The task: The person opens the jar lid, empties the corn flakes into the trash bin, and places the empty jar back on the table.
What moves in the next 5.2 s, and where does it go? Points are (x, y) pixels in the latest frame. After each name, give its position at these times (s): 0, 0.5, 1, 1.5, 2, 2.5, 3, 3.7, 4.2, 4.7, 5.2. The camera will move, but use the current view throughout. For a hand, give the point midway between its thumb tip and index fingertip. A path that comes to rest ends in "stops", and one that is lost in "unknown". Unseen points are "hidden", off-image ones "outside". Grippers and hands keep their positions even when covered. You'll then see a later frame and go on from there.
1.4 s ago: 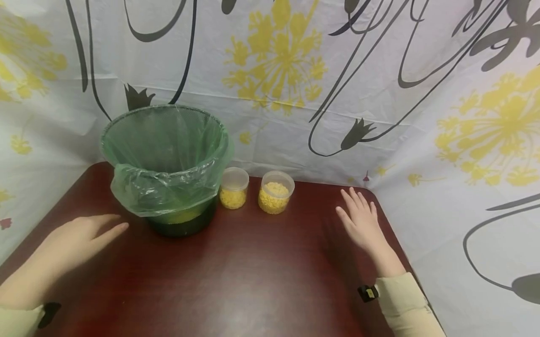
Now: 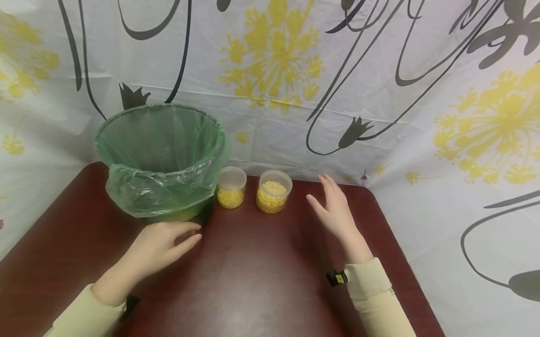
large clear plastic jar of corn flakes: (273, 195) (273, 195) (273, 195) (273, 195) (273, 195) (273, 195) (273, 194) (273, 200) (272, 203) (268, 207) (262, 212)
large clear round jar lid: (275, 183) (275, 183) (275, 183) (275, 183) (275, 183) (275, 183) (275, 182) (276, 187) (274, 190) (270, 195) (264, 200)
left hand: (204, 233) (225, 218) (238, 209) (250, 208) (259, 205) (262, 204) (263, 203) (260, 205) stops
right hand: (318, 186) (310, 184) (300, 184) (291, 185) (282, 183) (281, 182) (281, 183) (282, 188) (281, 194) (277, 198) (273, 204)

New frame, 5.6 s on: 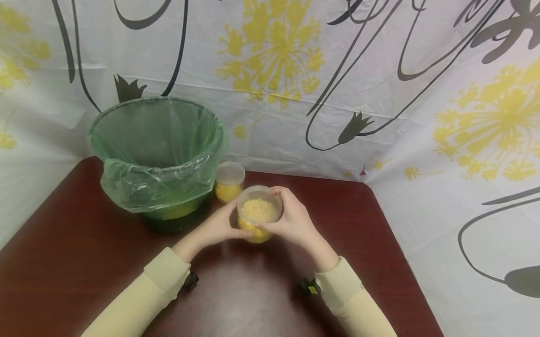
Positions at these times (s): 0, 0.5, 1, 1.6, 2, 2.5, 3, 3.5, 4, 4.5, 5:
large clear plastic jar of corn flakes: (257, 218) (253, 232) (249, 248) (248, 254) stops
large clear round jar lid: (260, 206) (255, 220) (251, 238) (250, 246) stops
left hand: (255, 212) (252, 227) (250, 245) (251, 251) (251, 252) stops
right hand: (269, 210) (265, 226) (262, 244) (259, 250) (259, 250) (254, 245) (252, 248) (253, 252) (251, 253) (251, 253) (244, 251)

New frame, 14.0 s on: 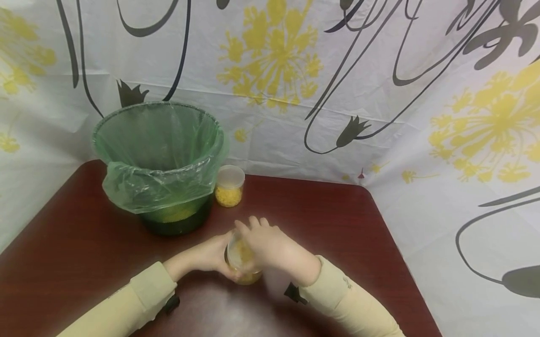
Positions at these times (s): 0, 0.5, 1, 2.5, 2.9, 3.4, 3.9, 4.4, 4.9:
large clear round jar lid: (247, 250) (248, 250) (248, 249) (283, 231) (291, 237) (295, 244) stops
right hand: (241, 247) (244, 249) (243, 254) (283, 229) (292, 234) (293, 242) stops

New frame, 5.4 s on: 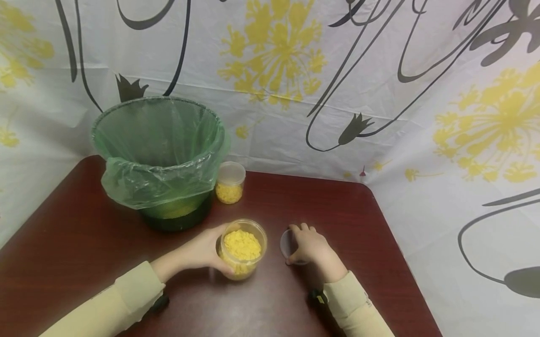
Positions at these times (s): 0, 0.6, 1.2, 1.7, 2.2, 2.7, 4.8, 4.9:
large clear plastic jar of corn flakes: (242, 249) (234, 245) (228, 239) (220, 235) (206, 229) (194, 223) hidden (118, 138)
left hand: (243, 247) (236, 243) (228, 237) (219, 234) (206, 228) (193, 223) unknown
right hand: (292, 243) (291, 240) (280, 193) (268, 164) (247, 147) (222, 146) (219, 150) (219, 150)

